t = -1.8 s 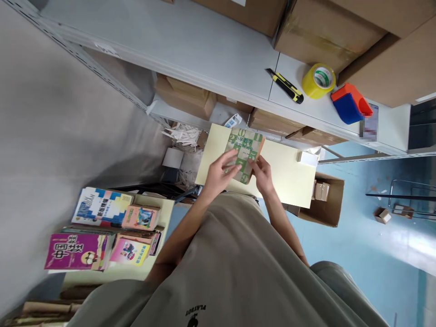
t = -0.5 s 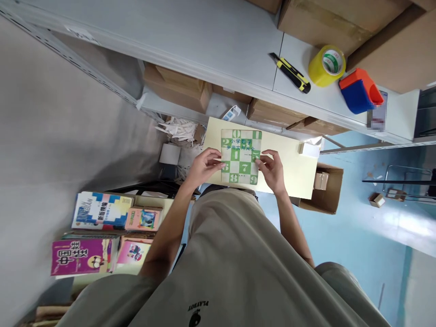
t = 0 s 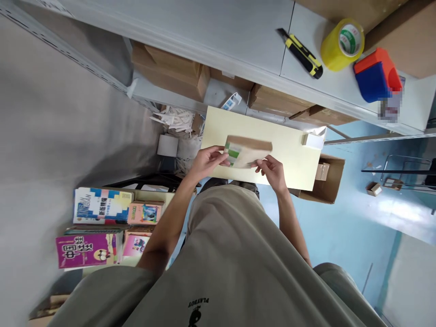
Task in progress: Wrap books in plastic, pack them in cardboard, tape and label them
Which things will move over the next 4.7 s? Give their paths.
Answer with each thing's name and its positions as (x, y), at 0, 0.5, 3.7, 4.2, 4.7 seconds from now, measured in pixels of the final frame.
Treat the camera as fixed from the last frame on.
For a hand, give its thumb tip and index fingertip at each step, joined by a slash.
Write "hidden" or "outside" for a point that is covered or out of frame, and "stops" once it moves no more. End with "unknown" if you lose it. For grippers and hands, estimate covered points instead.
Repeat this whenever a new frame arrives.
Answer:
green and white checkered book: (247, 153) (240, 156) hidden hidden (225, 132)
white foam wrapping sheet: hidden hidden (201, 148) (191, 148) (172, 148)
left hand: (229, 155)/(229, 152) (219, 142)/(227, 149) (204, 154)/(203, 155) (192, 157)/(191, 157) (175, 159)/(174, 161)
right hand: (257, 160)/(255, 159) (258, 150)/(250, 155) (211, 146)/(210, 141) (204, 143)/(204, 143) (181, 136)/(177, 133)

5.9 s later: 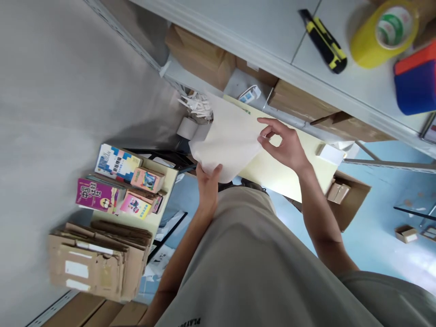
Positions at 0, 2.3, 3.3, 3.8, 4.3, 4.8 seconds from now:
green and white checkered book: (233, 123) (233, 123) (234, 125) (258, 112) (284, 162) (285, 161)
white foam wrapping sheet: (228, 138) (257, 157) (263, 159) (265, 163) (249, 152) (249, 152)
left hand: (221, 163)/(208, 155) (224, 157)/(221, 154) (233, 125)/(227, 118) (252, 118)/(248, 109) (282, 154)/(276, 152) (284, 155)/(276, 156)
right hand: (256, 139)/(252, 121) (282, 152)/(282, 148) (235, 144)/(238, 147) (232, 139)/(237, 147) (292, 163)/(281, 164) (293, 165)/(287, 165)

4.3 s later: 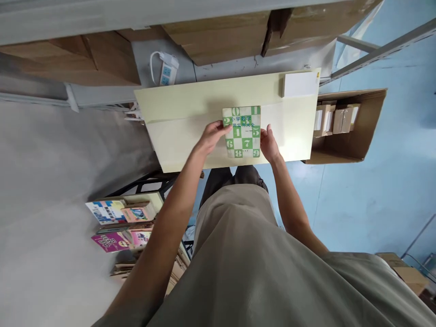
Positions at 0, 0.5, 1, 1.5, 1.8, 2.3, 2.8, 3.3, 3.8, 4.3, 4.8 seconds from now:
green and white checkered book: (242, 132) (248, 127) (246, 129) (243, 131) (240, 130) (238, 131) (237, 126) (237, 129) (235, 128) (223, 127) (210, 134)
white foam wrapping sheet: (208, 141) (208, 141) (211, 135) (211, 136) (210, 137) (210, 137) (203, 137) (204, 134) (200, 134) (193, 135) (191, 136)
left hand: (233, 125)/(229, 124) (244, 120)/(238, 125) (243, 123)/(235, 127) (241, 124)/(233, 128) (238, 126)/(230, 126) (234, 125)/(227, 128) (231, 128)/(227, 132) (228, 135)/(226, 138) (238, 137)/(230, 133) (233, 151)/(229, 138) (223, 151)/(225, 150)
right hand: (251, 129)/(246, 132) (259, 128)/(258, 128) (275, 128)/(277, 127) (276, 134)/(276, 139) (276, 133)/(277, 139) (276, 134)/(277, 139) (228, 142)/(231, 147) (244, 127)/(248, 126) (240, 119)/(248, 126) (221, 138)/(219, 119) (205, 130)/(210, 118)

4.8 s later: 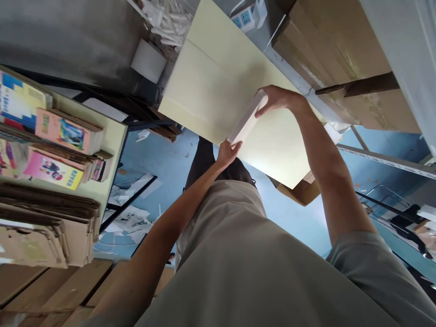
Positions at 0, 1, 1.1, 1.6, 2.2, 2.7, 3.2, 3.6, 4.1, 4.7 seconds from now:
green and white checkered book: (247, 118) (241, 113) stops
yellow and black utility knife: hidden outside outside outside outside (257, 115) (232, 117) (232, 114) (231, 96) (229, 96)
left hand: (243, 141)/(242, 140) (217, 116)/(231, 99) (217, 118)/(231, 100) (265, 64)/(302, 22) (261, 44)/outside (217, 126)/(222, 106) (226, 119)/(230, 98) (223, 118)/(234, 97) (216, 111)/(231, 90) (217, 110)/(230, 92)
right hand: (248, 112)/(255, 105) (228, 126)/(242, 107) (227, 129)/(239, 111) (289, 45)/outside outside (252, 123)/(260, 108) (225, 123)/(234, 115) (225, 117)/(234, 111) (223, 100)/(235, 93) (226, 103)/(233, 94)

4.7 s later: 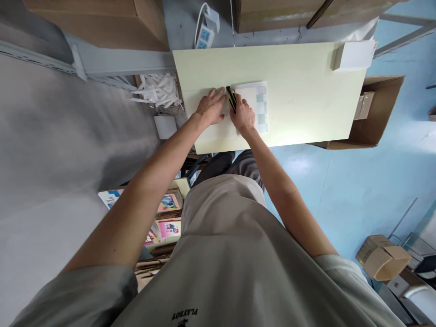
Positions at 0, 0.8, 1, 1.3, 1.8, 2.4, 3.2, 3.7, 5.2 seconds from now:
green and white checkered book: (253, 106) (253, 106) (253, 106) (253, 106) (253, 106) (253, 106) (253, 106) (253, 106) (266, 107)
white foam wrapping sheet: (245, 107) (245, 107) (245, 107) (245, 107) (245, 107) (245, 107) (245, 107) (245, 107) (265, 107)
yellow and black utility knife: (232, 100) (232, 101) (231, 103) (231, 108) (233, 119) (236, 130) (240, 148) (283, 94) outside
left hand: (231, 118)/(230, 97) (236, 120)/(231, 97) (238, 119)/(230, 97) (236, 121)/(231, 96) (237, 123)/(235, 93) (240, 127)/(235, 94) (239, 125)/(231, 93) (239, 111)/(241, 84) (261, 120)/(249, 108)
right hand: (234, 108)/(234, 96) (231, 106)/(234, 99) (230, 107)/(234, 101) (235, 116)/(234, 107) (240, 127)/(236, 118) (242, 139)/(239, 128) (246, 154)/(242, 145) (278, 109)/(286, 84) (273, 108)/(275, 108)

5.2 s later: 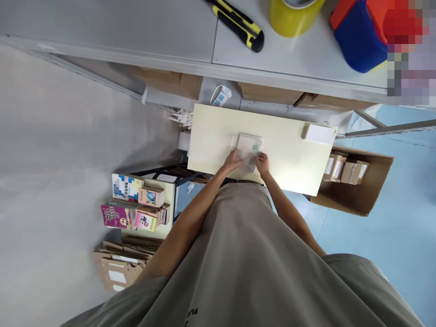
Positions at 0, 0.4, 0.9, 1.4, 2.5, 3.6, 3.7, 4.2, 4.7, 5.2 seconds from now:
green and white checkered book: (248, 152) (251, 153) (266, 158) (282, 162) (265, 158) (197, 149) (195, 148) (196, 133) (204, 129) (193, 133)
white foam wrapping sheet: (247, 152) (250, 153) (265, 157) (277, 158) (265, 158) (198, 149) (195, 148) (196, 133) (204, 129) (193, 133)
left hand: (243, 160)/(239, 148) (239, 155)/(238, 143) (246, 152)/(239, 143) (257, 146)/(266, 145) (254, 156)/(253, 148) (180, 146)/(191, 139) (178, 145)/(189, 139) (196, 140)/(199, 131) (200, 138)/(201, 131) (177, 178)/(177, 172)
right hand: (252, 154)/(256, 154) (257, 154)/(263, 155) (269, 156)/(277, 158) (294, 164)/(298, 159) (276, 157)/(274, 149) (212, 147)/(219, 151) (209, 147)/(216, 150) (200, 130)/(211, 135) (216, 128)/(221, 128) (200, 157)/(207, 150)

